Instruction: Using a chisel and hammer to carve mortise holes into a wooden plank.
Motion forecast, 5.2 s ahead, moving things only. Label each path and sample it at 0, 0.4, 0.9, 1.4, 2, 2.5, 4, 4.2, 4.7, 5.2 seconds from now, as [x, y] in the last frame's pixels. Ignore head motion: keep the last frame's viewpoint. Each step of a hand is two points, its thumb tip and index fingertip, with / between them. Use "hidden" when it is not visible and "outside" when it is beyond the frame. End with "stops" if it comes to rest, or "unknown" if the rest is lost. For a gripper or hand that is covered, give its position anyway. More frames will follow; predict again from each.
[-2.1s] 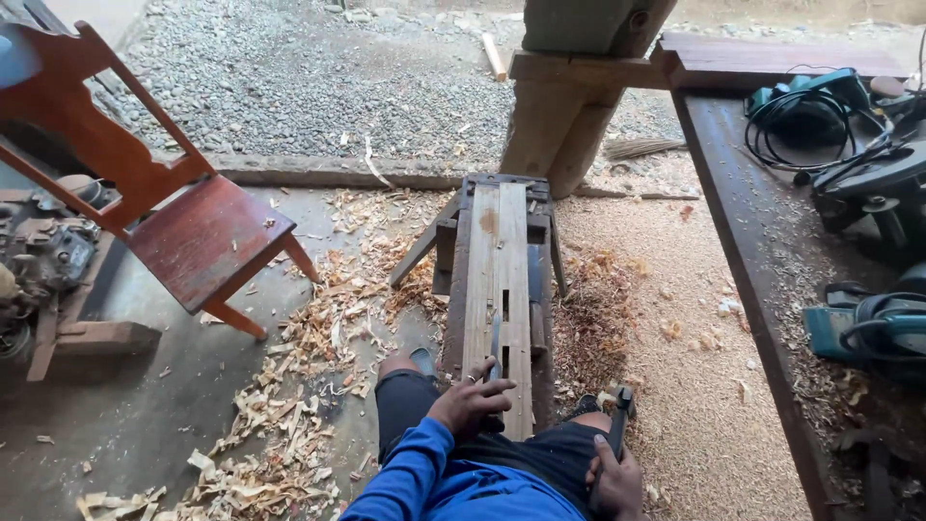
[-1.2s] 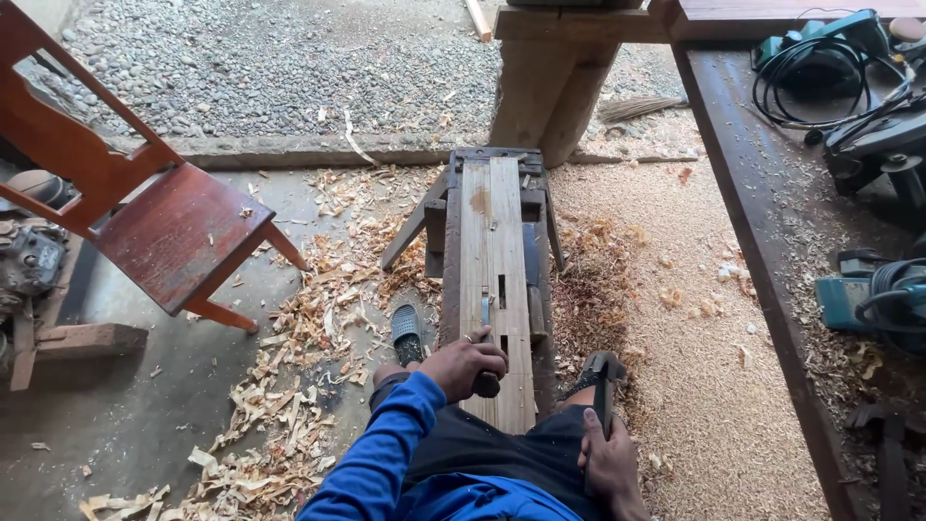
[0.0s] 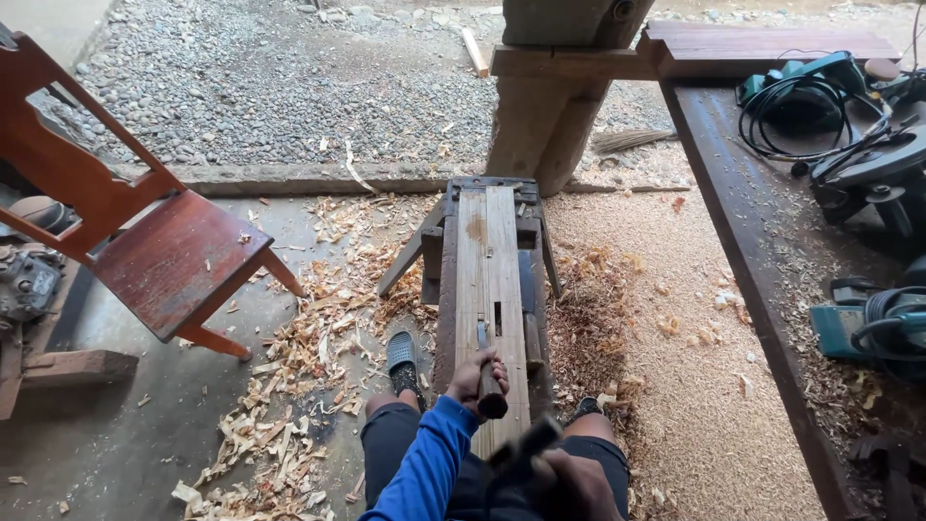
claw hammer: [532, 456] [508, 446] [511, 463] [525, 448] [553, 420] [555, 421] [499, 461] [508, 444] [518, 438] [599, 429]
slim chisel with dark round handle: [488, 373] [485, 369] [488, 372] [488, 375] [483, 378] [481, 377] [475, 372] [477, 372] [476, 368] [459, 275]
left hand: [493, 347]/[494, 357] [495, 353]/[496, 363] [497, 354]/[496, 364] [497, 355]/[497, 370] [503, 381]/[499, 395] [500, 402]/[472, 399] [496, 386]/[495, 396] [500, 386]/[494, 400] [480, 368]/[471, 356] [464, 234]/[442, 250]
right hand: [520, 470]/[537, 452] [523, 467]/[532, 456] [529, 468]/[536, 454] [525, 463]/[539, 452] [551, 452]/[564, 437] [548, 442]/[561, 438] [518, 470]/[536, 457] [542, 454]/[546, 444] [533, 457]/[542, 442] [584, 444]/[608, 425]

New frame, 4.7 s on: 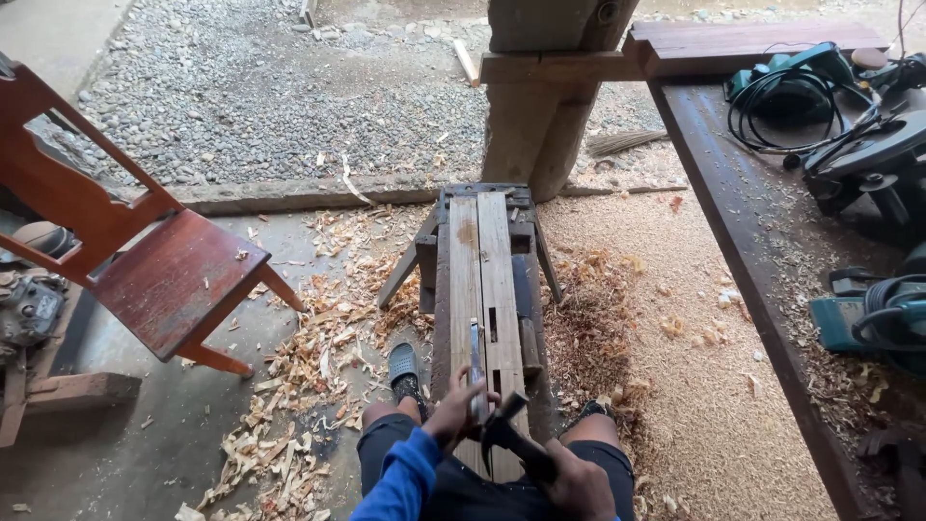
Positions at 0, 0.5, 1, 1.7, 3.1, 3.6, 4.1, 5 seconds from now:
claw hammer: [521, 449] [602, 438] [604, 437] [598, 436] [599, 431] [597, 428] [621, 316] [554, 344]
slim chisel with dark round handle: [477, 379] [461, 281] [442, 301] [490, 297] [467, 292] [468, 306] [468, 290] [466, 312]
left hand: [481, 379]/[472, 368] [459, 248]/[440, 265] [466, 336]/[459, 326] [483, 339]/[482, 313] [487, 269]/[470, 276] [487, 299]/[476, 305] [493, 286]/[482, 291] [507, 306]/[488, 318]
right hand: [536, 467]/[545, 452] [587, 453]/[611, 434] [587, 448]/[617, 429] [585, 444]/[598, 457] [588, 445]/[603, 447] [584, 442]/[596, 448] [575, 330]/[574, 310] [545, 368]/[554, 379]

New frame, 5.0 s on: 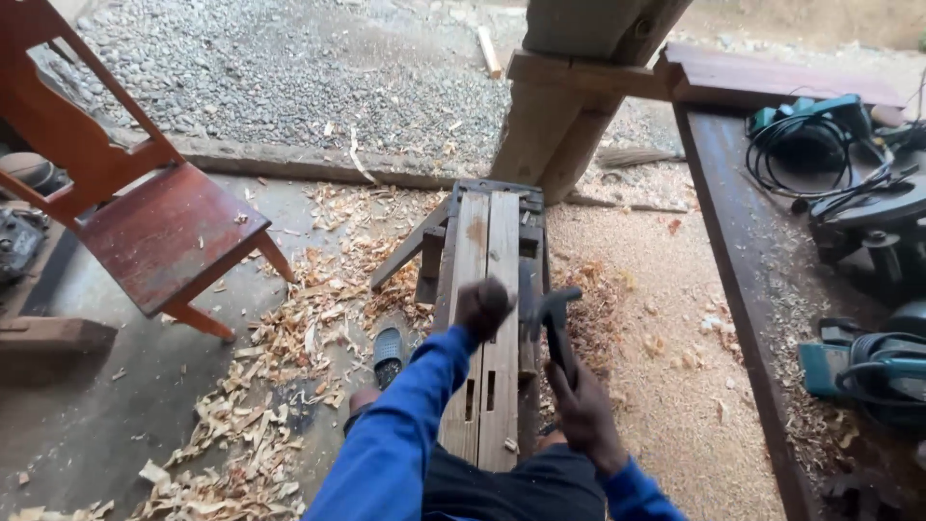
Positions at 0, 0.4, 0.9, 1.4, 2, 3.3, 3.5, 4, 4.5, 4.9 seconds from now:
claw hammer: [560, 342] [616, 456] [599, 469] [589, 452] [579, 434] [551, 394] [564, 396] [572, 403] [568, 406] [564, 407]
slim chisel with dark round handle: [489, 302] [568, 310] [580, 423] [587, 352] [587, 352] hidden hidden hidden hidden hidden
chisel with thick mushroomed wooden handle: [527, 344] [527, 344] [527, 344] [526, 331] [477, 262] [458, 273] [480, 272] [489, 273] [497, 274] [509, 270]
left hand: [515, 298]/[495, 307] [580, 333]/[560, 318] [520, 519]/[526, 484] [543, 366]/[542, 362] [493, 243]/[458, 237] [489, 252]/[470, 238] [516, 248]/[495, 237] [524, 259]/[514, 241] [527, 260]/[522, 247] [542, 260]/[534, 247]
right hand: [549, 364]/[554, 375] [614, 451]/[598, 473] [599, 460]/[586, 483] [585, 451]/[577, 475] [541, 438]/[558, 461] [531, 407]/[547, 417] [543, 413]/[559, 420] [550, 419]/[562, 420] [545, 422]/[558, 423] [542, 422]/[554, 430]

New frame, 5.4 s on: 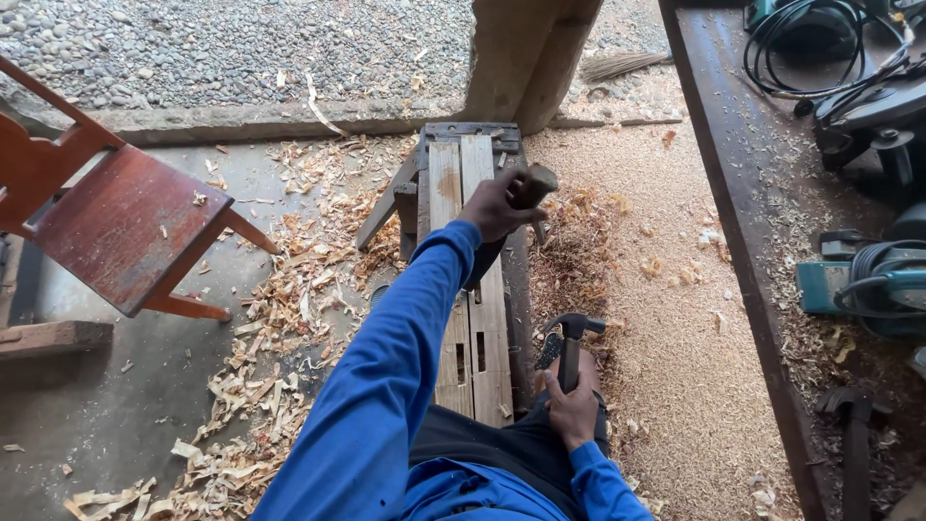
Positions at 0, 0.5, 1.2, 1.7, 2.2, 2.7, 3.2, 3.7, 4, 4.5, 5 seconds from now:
claw hammer: [570, 356] [569, 356] [568, 360] [567, 358] [571, 360] [578, 290] [507, 260] [501, 247] [736, 87] [531, 303] [567, 365]
chisel with thick mushroomed wooden handle: [509, 214] [470, 207] [484, 224] [494, 226] [503, 232] [496, 253] [472, 257] [469, 252] [470, 246] [450, 204] [479, 242]
left hand: [545, 216]/[531, 182] [501, 181]/[489, 174] [515, 204]/[503, 187] [521, 217]/[519, 196] [526, 230]/[528, 205] [518, 257]/[518, 220] [494, 254]/[491, 228] [495, 244]/[488, 232] [493, 243]/[490, 228] [477, 193]/[470, 179] [499, 248]/[500, 229]
right hand: [547, 372]/[561, 377] [546, 371]/[560, 380] [545, 374]/[559, 377] [545, 375]/[560, 378] [549, 373]/[567, 369] [552, 316]/[565, 322] [506, 285]/[528, 285] [500, 281]/[518, 275] [641, 165]/[611, 179] [521, 336]/[529, 341] [558, 391]/[554, 407]

